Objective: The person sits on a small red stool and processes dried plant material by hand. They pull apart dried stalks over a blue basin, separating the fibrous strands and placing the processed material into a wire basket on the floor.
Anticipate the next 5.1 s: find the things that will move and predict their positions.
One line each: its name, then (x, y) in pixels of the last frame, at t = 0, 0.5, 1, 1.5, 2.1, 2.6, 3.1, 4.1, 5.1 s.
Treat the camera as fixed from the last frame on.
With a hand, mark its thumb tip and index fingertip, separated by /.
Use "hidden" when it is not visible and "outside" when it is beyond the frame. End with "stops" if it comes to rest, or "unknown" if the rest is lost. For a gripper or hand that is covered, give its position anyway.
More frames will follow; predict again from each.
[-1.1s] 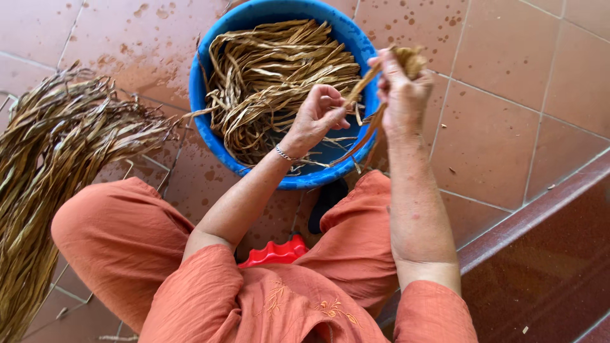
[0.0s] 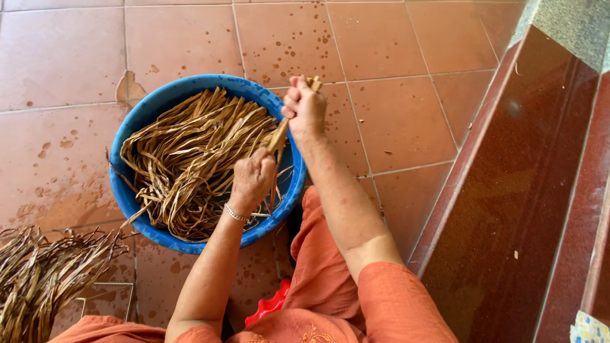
bunch of dried stalks: (284, 129) (292, 123) (305, 120) (325, 128) (292, 151) (236, 135) (255, 140) (286, 147) (315, 146)
left hand: (267, 156)/(271, 160) (253, 171)/(257, 176) (226, 197)/(232, 202) (220, 211)/(221, 207) (245, 173)/(244, 174) (226, 161)/(231, 166) (230, 151)/(235, 159) (231, 199)/(237, 199) (256, 183)/(248, 171)
right hand: (300, 76)/(292, 81) (321, 63)/(312, 66) (363, 57)/(354, 55) (355, 76)/(343, 80) (287, 110)/(285, 115) (220, 121)/(216, 117) (223, 121)/(212, 134) (346, 86)/(334, 103) (312, 94)/(321, 102)

